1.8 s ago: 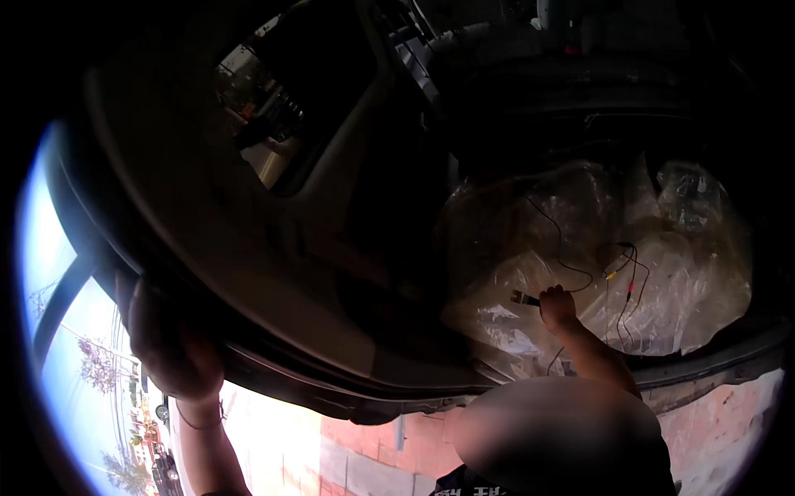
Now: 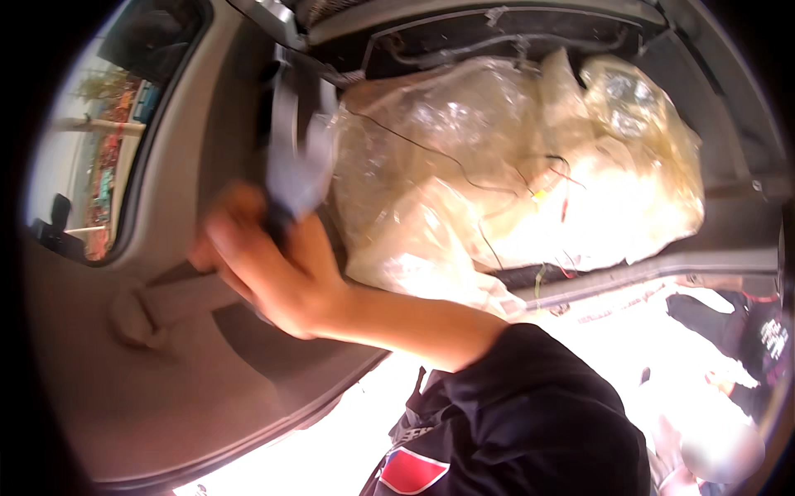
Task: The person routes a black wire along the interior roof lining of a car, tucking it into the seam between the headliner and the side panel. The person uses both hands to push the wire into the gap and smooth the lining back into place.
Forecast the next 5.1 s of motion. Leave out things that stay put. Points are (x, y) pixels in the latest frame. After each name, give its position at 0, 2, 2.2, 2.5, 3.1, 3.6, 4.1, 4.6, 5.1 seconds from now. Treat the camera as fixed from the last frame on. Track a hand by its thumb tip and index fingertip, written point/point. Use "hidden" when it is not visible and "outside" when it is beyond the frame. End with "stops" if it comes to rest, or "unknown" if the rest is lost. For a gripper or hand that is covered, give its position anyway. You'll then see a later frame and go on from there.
metal trim pry tool with black grip: (281, 221) hidden (658, 202) (633, 274) (474, 89) outside outside outside outside
right hand: (219, 230)/(219, 259) (656, 73)/(654, 58) (648, 201)/(652, 192) (630, 267)/(622, 276) (464, 56)/(458, 78) outside outside outside outside

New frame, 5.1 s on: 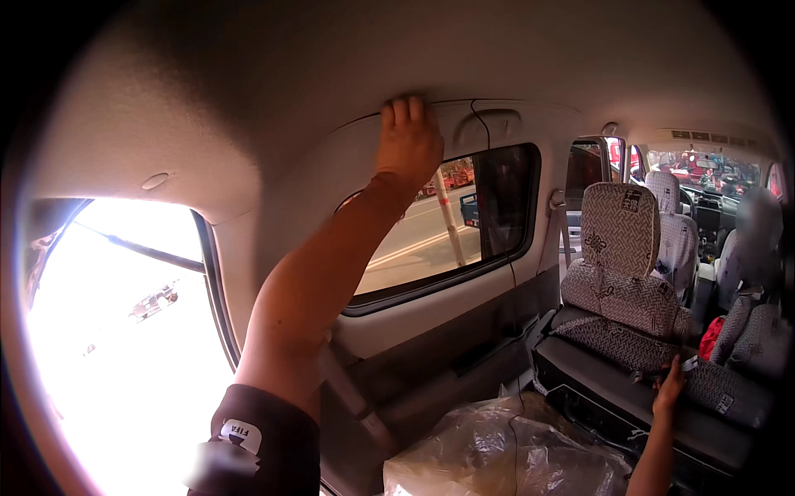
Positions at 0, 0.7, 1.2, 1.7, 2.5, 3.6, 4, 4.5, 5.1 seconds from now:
metal trim pry tool with black grip: (671, 371) (452, 129) (459, 120) (502, 108) (463, 73) (506, 102) (510, 106) (459, 96) (469, 84)
thin black wire: (514, 283) (514, 283) (514, 283) (514, 283) (514, 283) (519, 375) (491, 162) (499, 251) (495, 387)
left hand: (428, 126)/(422, 110) (438, 122)/(433, 112) (436, 129)/(434, 119) (428, 130)/(429, 126) (430, 137)/(428, 115) (436, 125)/(433, 119) (432, 130)/(432, 125) (432, 134)/(430, 119) (432, 131)/(428, 116)
right hand: (680, 356)/(670, 366) (462, 140)/(460, 118) (457, 124)/(459, 110) (502, 97)/(502, 99) (450, 77)/(474, 78) (488, 104)/(497, 115) (519, 85)/(522, 97) (444, 81)/(439, 93) (452, 67)/(451, 88)

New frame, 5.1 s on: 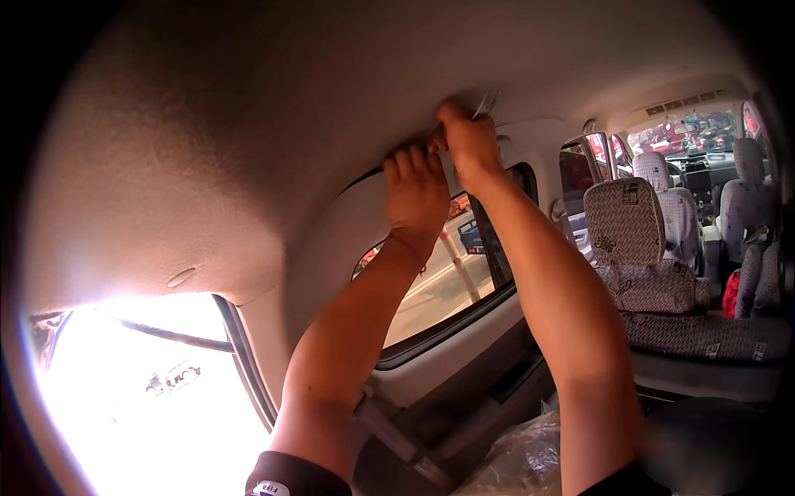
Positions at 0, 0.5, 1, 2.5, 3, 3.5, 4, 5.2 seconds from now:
metal trim pry tool with black grip: (460, 124) (481, 156) (467, 143) (495, 132) (506, 121) (485, 141) (495, 123) (651, 283)
thin black wire: (547, 407) (540, 316) (536, 331) (527, 298) (527, 298) (527, 292) (499, 309) (516, 337)
left hand: (430, 177)/(423, 163) (425, 169)/(422, 164) (426, 166)/(421, 160) (427, 166)/(423, 158) (424, 166)/(418, 158) (425, 164)/(421, 158) (426, 167)/(427, 154) (416, 163)/(417, 151)
right hand: (440, 110)/(443, 132) (475, 151)/(477, 159) (462, 141)/(465, 148) (488, 127)/(489, 134) (502, 109)/(493, 121) (474, 124)/(467, 136) (488, 107)/(481, 120) (663, 244)/(656, 256)

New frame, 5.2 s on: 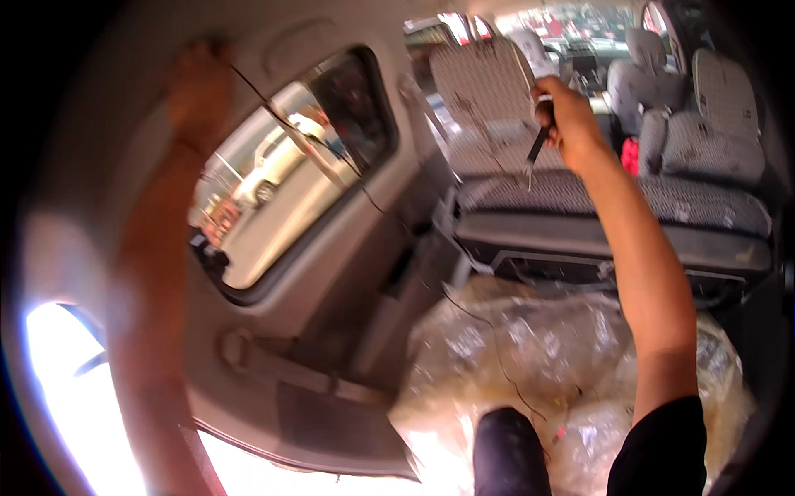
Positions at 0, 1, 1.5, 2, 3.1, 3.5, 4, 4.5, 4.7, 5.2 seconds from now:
metal trim pry tool with black grip: (543, 131) hidden hidden hidden (436, 459) (255, 467) (276, 323) (541, 247) (553, 245) (510, 160)
thin black wire: (383, 213) hidden hidden hidden hidden (318, 198) (256, 263) (289, 272) stops
left hand: (233, 61)/(234, 48) (269, 56)/(256, 43) (371, 268)/(360, 238) (477, 415)/(468, 389) (439, 480)/(430, 440) (263, 478)/(280, 462) (289, 354)/(278, 341) (234, 93)/(218, 69) (241, 83)/(229, 56) (263, 106)/(250, 79)

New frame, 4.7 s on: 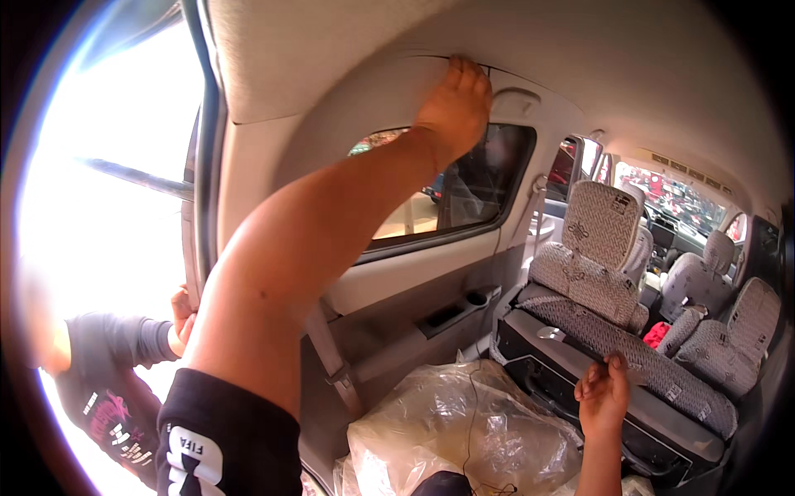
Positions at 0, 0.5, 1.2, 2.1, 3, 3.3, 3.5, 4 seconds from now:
metal trim pry tool with black grip: (594, 357) (626, 296) (511, 81) (513, 88) (508, 78) (513, 81) (516, 79) (514, 98)
thin black wire: (470, 279) (470, 279) (488, 261) (492, 235) (482, 236) (487, 229) (493, 226) (500, 232)
left hand: (472, 100)/(479, 71) (475, 132)/(479, 103) (392, 234)/(403, 206) (464, 99)/(463, 80) (452, 116)/(452, 93) (450, 110)/(453, 81) (454, 96)/(453, 72) (466, 95)/(466, 80)
right hand: (617, 355)/(609, 358) (652, 314)/(641, 301) (496, 63)/(489, 63) (516, 48)/(515, 48) (532, 38)/(519, 43) (534, 38)/(518, 31) (554, 38)/(536, 29) (503, 97)/(509, 97)

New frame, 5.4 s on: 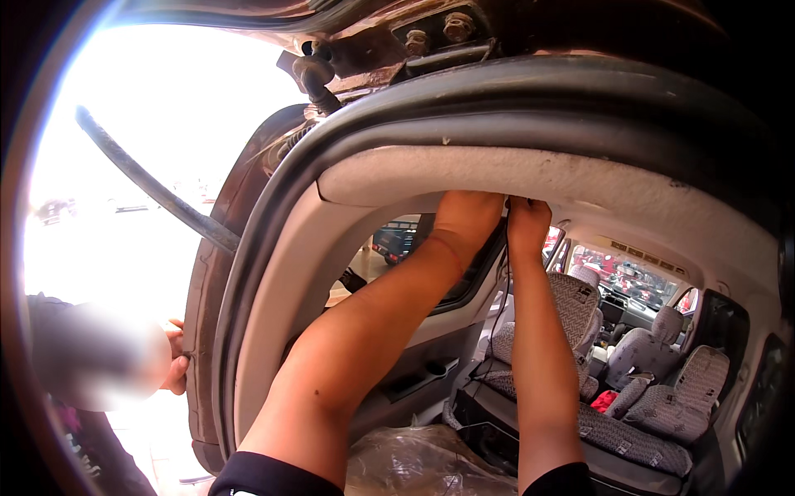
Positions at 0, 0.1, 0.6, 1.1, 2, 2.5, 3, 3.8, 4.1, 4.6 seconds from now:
metal trim pry tool with black grip: (524, 202) (521, 204) (505, 213) (518, 230) (532, 209) (558, 222) (524, 210) (554, 210) (555, 209) (545, 213)
thin black wire: (499, 312) (495, 314) (481, 317) (481, 318) (495, 320) (463, 327) (445, 333) (440, 332) (424, 336) (478, 331)
left hand: (494, 195)/(495, 184) (495, 193)/(497, 183) (488, 200)/(486, 193) (488, 193)/(491, 180) (478, 195)/(479, 184) (479, 201)/(485, 185) (477, 199)/(482, 187) (487, 201)/(487, 176) (474, 192)/(485, 172) (474, 189)/(476, 176)
right hand: (510, 189)/(511, 189) (508, 181)/(513, 177) (507, 186)/(502, 186) (543, 205)/(527, 211) (528, 183)/(526, 178) (577, 197)/(575, 191) (536, 179)/(540, 172) (551, 191)/(551, 198) (549, 198)/(551, 202) (545, 213)/(547, 216)

